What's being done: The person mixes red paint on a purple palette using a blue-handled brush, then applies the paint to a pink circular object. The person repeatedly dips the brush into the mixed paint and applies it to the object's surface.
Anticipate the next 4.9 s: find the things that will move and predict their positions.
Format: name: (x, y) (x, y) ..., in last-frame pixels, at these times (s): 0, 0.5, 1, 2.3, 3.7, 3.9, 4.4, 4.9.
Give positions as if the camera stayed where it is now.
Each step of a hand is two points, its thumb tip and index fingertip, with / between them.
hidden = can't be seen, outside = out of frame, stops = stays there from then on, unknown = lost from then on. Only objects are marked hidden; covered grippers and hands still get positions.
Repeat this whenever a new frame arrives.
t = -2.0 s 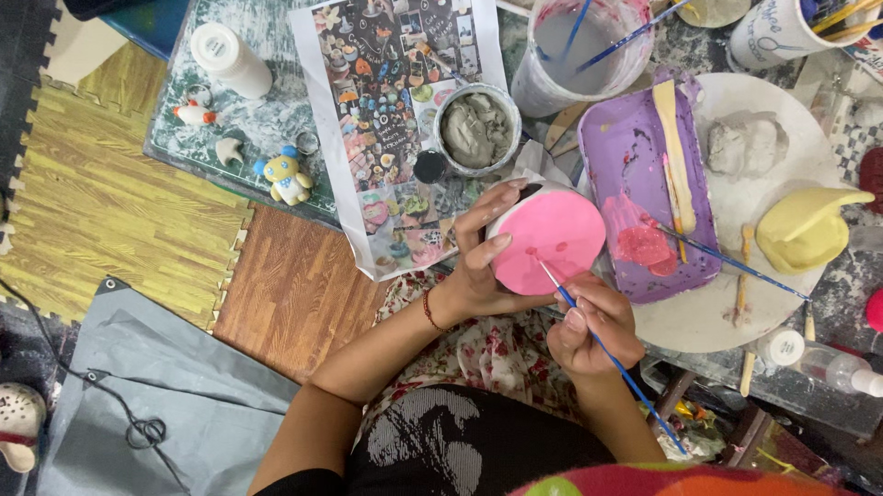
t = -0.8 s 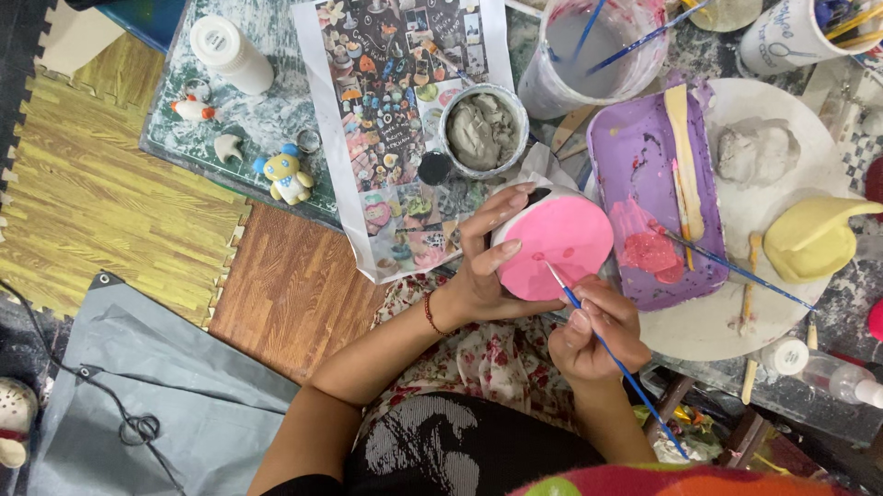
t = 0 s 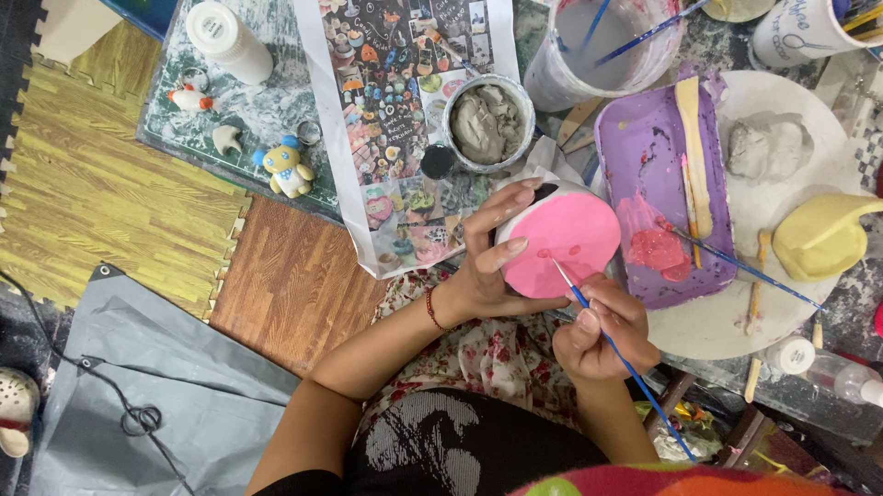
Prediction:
blue-handled fine paintbrush: (624, 360) (620, 362) (619, 364) (778, 346) (647, 381) (627, 372) (618, 376) (617, 378)
right hand: (586, 316)/(612, 307) (580, 323)/(608, 313) (582, 324)/(608, 316) (731, 296)/(746, 303) (605, 349)/(623, 332) (582, 326)/(596, 318) (578, 330)/(593, 324) (579, 335)/(593, 325)

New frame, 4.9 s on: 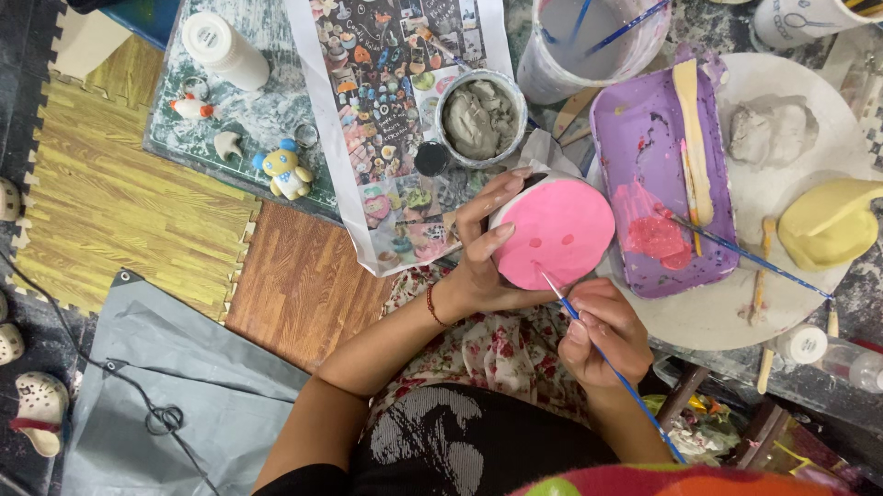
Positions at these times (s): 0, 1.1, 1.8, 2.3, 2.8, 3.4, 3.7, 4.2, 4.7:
blue-handled fine paintbrush: (614, 368) (614, 369) (610, 370) (610, 370) (610, 369) (780, 342) (732, 319) (744, 328) (636, 368)
right hand: (574, 325)/(589, 315) (575, 326)/(590, 316) (570, 327)/(585, 317) (569, 327)/(581, 315) (566, 330)/(582, 318) (745, 298)/(756, 307) (688, 268)/(707, 273) (696, 277)/(715, 281) (589, 334)/(606, 317)

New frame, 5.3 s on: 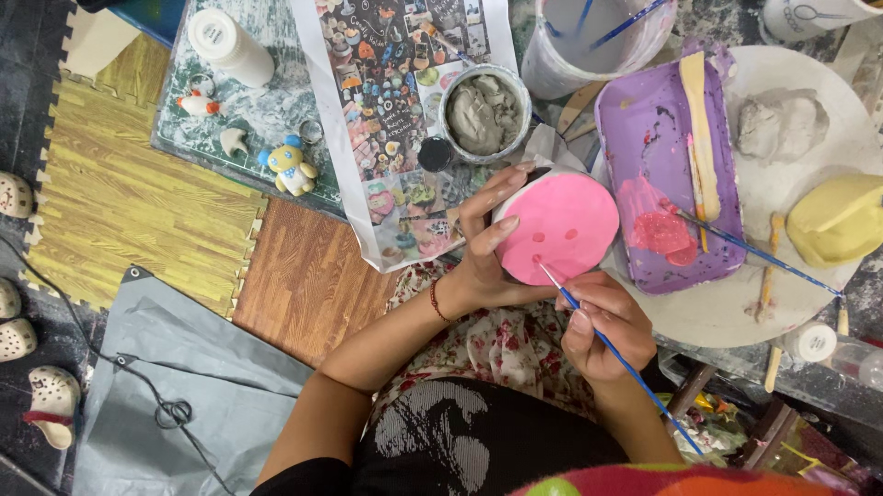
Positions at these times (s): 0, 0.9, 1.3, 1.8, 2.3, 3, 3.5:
blue-handled fine paintbrush: (621, 358) (624, 357) (631, 358) (629, 360) (632, 358) (652, 322) (649, 327)
right hand: (577, 316)/(592, 305) (579, 318)/(594, 308) (586, 315)/(595, 306) (584, 320)/(601, 313) (585, 321)/(604, 310) (607, 296)/(637, 293) (598, 295)/(631, 291)

